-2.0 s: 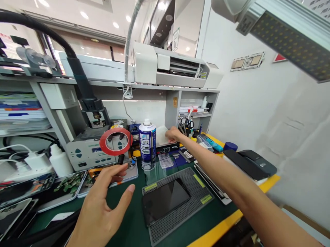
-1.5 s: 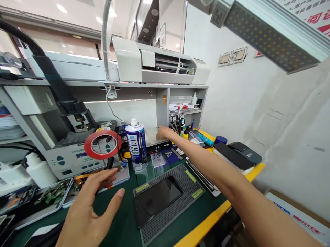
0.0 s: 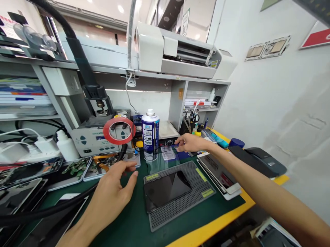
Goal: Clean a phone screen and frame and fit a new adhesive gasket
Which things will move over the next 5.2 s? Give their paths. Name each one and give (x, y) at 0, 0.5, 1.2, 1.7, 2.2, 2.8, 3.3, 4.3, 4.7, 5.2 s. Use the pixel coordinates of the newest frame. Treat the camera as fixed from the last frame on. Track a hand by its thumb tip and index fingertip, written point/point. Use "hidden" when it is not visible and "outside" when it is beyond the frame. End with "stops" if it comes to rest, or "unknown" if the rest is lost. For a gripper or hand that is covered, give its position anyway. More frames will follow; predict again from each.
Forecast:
clear screen glass with black border: (156, 163) (156, 163) (151, 163) (152, 163) (148, 164) (146, 163) (148, 162) (154, 161) (156, 161) (153, 165)
left hand: (139, 172)/(137, 165) (135, 169)/(135, 166) (144, 169)/(134, 172) (135, 162)/(136, 175) (137, 163)/(142, 170) (135, 165)/(133, 166) (125, 156)/(134, 163) (130, 165)/(125, 172) (128, 159)/(124, 170) (136, 169)/(138, 175)
right hand: (176, 149)/(176, 146) (173, 152)/(173, 152) (166, 156)/(168, 157) (165, 154)/(167, 156) (163, 156)/(164, 157) (162, 156)/(163, 157) (165, 154)/(166, 156) (169, 155)/(170, 156) (170, 155)/(171, 155) (169, 158)/(169, 159)

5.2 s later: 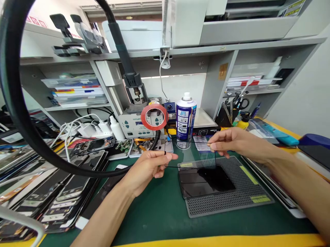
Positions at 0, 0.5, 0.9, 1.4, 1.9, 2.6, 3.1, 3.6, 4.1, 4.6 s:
left hand: (175, 155)/(175, 161) (174, 156)/(162, 163) (164, 145)/(155, 155) (164, 143)/(161, 152) (174, 154)/(171, 162) (165, 147)/(158, 154) (170, 147)/(162, 157) (170, 150)/(171, 155) (176, 163)/(160, 169) (168, 148)/(169, 156)

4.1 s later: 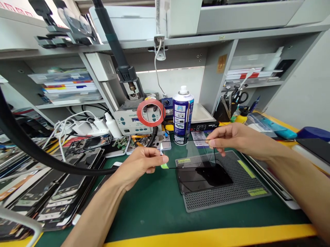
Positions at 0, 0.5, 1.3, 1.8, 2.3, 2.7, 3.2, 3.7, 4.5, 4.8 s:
clear screen glass with black border: (188, 154) (188, 154) (185, 156) (187, 155) (190, 155) (188, 158) (193, 153) (190, 157) (188, 160) (191, 158)
left hand: (173, 159)/(157, 165) (165, 144)/(166, 152) (176, 153)/(176, 159) (167, 149)/(164, 155) (159, 136)/(165, 149) (169, 148)/(169, 153) (153, 139)/(147, 149) (169, 147)/(169, 154) (167, 150)/(157, 155) (159, 140)/(155, 150)
right hand: (208, 146)/(208, 147) (208, 144)/(208, 146) (196, 161)/(196, 164) (201, 164)/(201, 165) (204, 164)/(205, 163) (200, 168)/(201, 166) (204, 159)/(205, 161) (203, 167)/(204, 165) (200, 168)/(203, 167) (204, 166)/(204, 164)

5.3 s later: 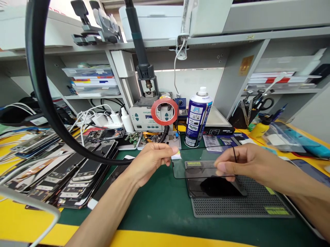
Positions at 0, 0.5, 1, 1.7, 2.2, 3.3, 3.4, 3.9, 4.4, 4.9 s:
clear screen glass with black border: (204, 163) (204, 163) (205, 160) (204, 161) (202, 163) (200, 157) (200, 157) (208, 165) stops
left hand: (180, 150)/(176, 156) (179, 148)/(167, 155) (184, 152)/(174, 157) (170, 138)/(161, 151) (179, 147)/(175, 159) (189, 154)/(187, 156) (189, 153)/(188, 159) (198, 163)/(196, 173) (198, 165)/(197, 171) (199, 166)/(195, 174)
right hand: (218, 173)/(219, 172) (219, 171)/(219, 171) (218, 168)/(219, 170) (217, 168)/(218, 170) (215, 172)/(217, 174) (213, 158)/(210, 162) (213, 160)/(209, 161) (216, 151)/(207, 161) (219, 152)/(210, 157) (220, 154)/(213, 155)

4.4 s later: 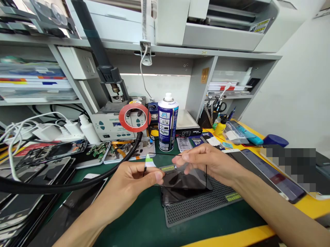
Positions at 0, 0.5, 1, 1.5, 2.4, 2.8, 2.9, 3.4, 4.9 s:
clear screen glass with black border: (175, 171) (175, 171) (176, 173) (169, 163) (173, 167) (172, 165) (172, 165) (164, 154) (172, 169)
left hand: (165, 173)/(166, 178) (166, 174)/(164, 182) (166, 173)/(162, 184) (156, 164)/(155, 171) (162, 168)/(160, 177) (159, 169)/(159, 175) (158, 170)/(157, 177) (151, 159)/(151, 166) (158, 168)/(156, 177)
right hand: (182, 156)/(177, 162) (183, 158)/(180, 160) (186, 157)/(187, 159) (192, 135)/(190, 144) (184, 153)/(181, 158) (184, 151)/(186, 153) (185, 150)/(189, 152) (195, 132)/(190, 139) (185, 146)/(186, 160)

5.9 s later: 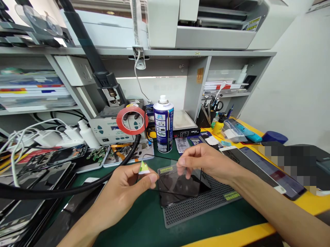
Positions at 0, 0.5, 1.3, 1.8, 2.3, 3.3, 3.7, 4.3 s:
clear screen glass with black border: (171, 176) (168, 174) (169, 171) (164, 165) (162, 177) (159, 178) (165, 170) (163, 172)
left hand: (159, 175)/(154, 186) (155, 174)/(154, 181) (155, 172)/(153, 183) (152, 168)/(151, 176) (141, 154)/(158, 168) (148, 160)/(150, 173) (132, 151)/(128, 164) (153, 174)/(164, 165)
right hand: (177, 162)/(180, 172) (181, 146)/(187, 157) (176, 164)/(182, 169) (177, 160)/(181, 154) (172, 177)/(172, 182) (167, 178)/(170, 185) (172, 171)/(174, 176) (172, 168)/(172, 173)

